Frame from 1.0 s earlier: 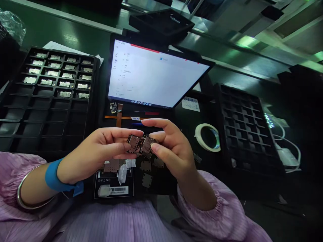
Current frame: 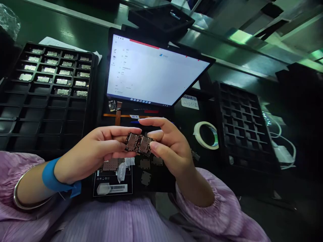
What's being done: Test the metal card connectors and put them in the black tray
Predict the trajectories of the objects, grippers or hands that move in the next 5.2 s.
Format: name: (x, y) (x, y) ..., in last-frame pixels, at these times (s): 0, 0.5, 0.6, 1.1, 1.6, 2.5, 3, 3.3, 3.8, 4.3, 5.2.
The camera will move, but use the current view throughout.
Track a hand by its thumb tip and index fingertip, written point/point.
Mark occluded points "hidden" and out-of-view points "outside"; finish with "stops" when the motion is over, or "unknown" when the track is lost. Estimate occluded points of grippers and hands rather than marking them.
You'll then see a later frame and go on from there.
metal card connector: (132, 142) (132, 142) (133, 143) (133, 143) (132, 144) (132, 145) (133, 145) (133, 145) (133, 143) (128, 139) outside
metal card connector: (144, 145) (144, 145) (144, 146) (144, 146) (143, 145) (143, 146) (145, 146) (144, 146) (144, 144) (137, 143) hidden
left hand: (131, 145)/(143, 130) (131, 145)/(143, 131) (131, 144)/(143, 131) (134, 146)/(147, 133) (134, 148)/(146, 133) (132, 148)/(144, 132) (132, 149)/(145, 131) (132, 149)/(145, 131) (132, 148)/(145, 132) (135, 141)/(137, 131) outside
right hand: (150, 142)/(140, 122) (150, 142)/(139, 122) (150, 143)/(139, 122) (149, 144)/(139, 124) (149, 144)/(137, 125) (149, 143)/(138, 124) (148, 142)/(137, 125) (148, 143)/(137, 125) (148, 141)/(137, 126) (141, 142)/(132, 127) (134, 132)/(130, 118)

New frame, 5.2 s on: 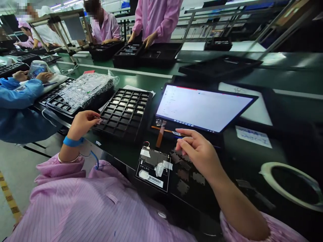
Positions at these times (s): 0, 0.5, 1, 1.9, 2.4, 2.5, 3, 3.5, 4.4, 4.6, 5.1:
left hand: (102, 120)/(101, 117) (98, 125)/(103, 126) (99, 127)/(104, 127) (99, 125)/(102, 125) (98, 126)/(102, 126) (98, 126)/(102, 126) (98, 127)/(102, 127) (100, 127)/(107, 125) (108, 126)/(114, 125) (109, 127)/(114, 124) (108, 127)/(112, 125)

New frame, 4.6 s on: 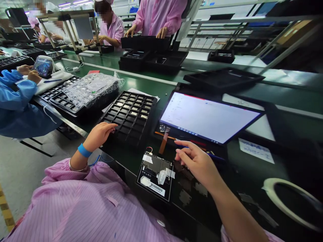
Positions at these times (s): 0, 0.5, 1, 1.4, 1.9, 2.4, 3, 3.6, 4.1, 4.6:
left hand: (113, 129)/(118, 126) (112, 129)/(116, 127) (111, 131)/(113, 132) (111, 132)/(113, 132) (109, 130)/(113, 131) (110, 125)/(115, 126) (103, 133)/(106, 127) (103, 133)/(103, 126) (102, 129)/(101, 125) (100, 125)/(102, 127)

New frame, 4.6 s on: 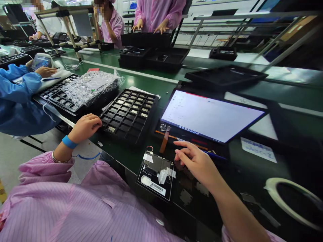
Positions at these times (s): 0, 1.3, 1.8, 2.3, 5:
blue pen: (207, 153) (207, 153) (207, 153) (204, 153) (149, 133)
blue pen cap: hidden hidden (184, 147) (185, 142) (96, 148)
left hand: (100, 124)/(102, 126) (94, 137)/(99, 128) (88, 142)/(93, 133) unknown

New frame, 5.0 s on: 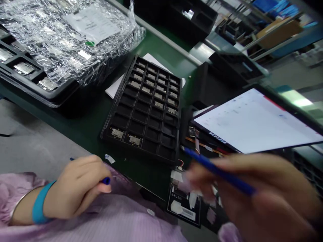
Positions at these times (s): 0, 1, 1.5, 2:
blue pen: (225, 175) (174, 157) (174, 157) (177, 156)
blue pen cap: (105, 181) (106, 160) stops
left hand: (109, 181)/(106, 181) (111, 155)/(111, 150) stops
right hand: (219, 158)/(200, 152) (138, 140)/(143, 143) (138, 140)/(142, 143) (139, 140)/(145, 144)

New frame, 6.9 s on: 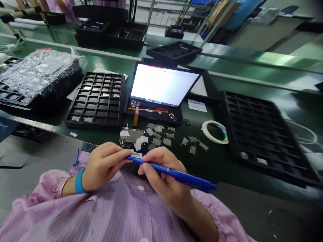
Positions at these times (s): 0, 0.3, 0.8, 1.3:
blue pen: (177, 175) (172, 174) (167, 174) (164, 174)
blue pen cap: (131, 158) (136, 166) (136, 177) (133, 173)
left hand: (128, 159)/(135, 151) (133, 168)/(136, 165) (137, 177)/(130, 189) (136, 175)/(134, 181)
right hand: (144, 163)/(143, 162) (146, 170)/(146, 168) (145, 176)/(143, 177) (143, 177)/(138, 174)

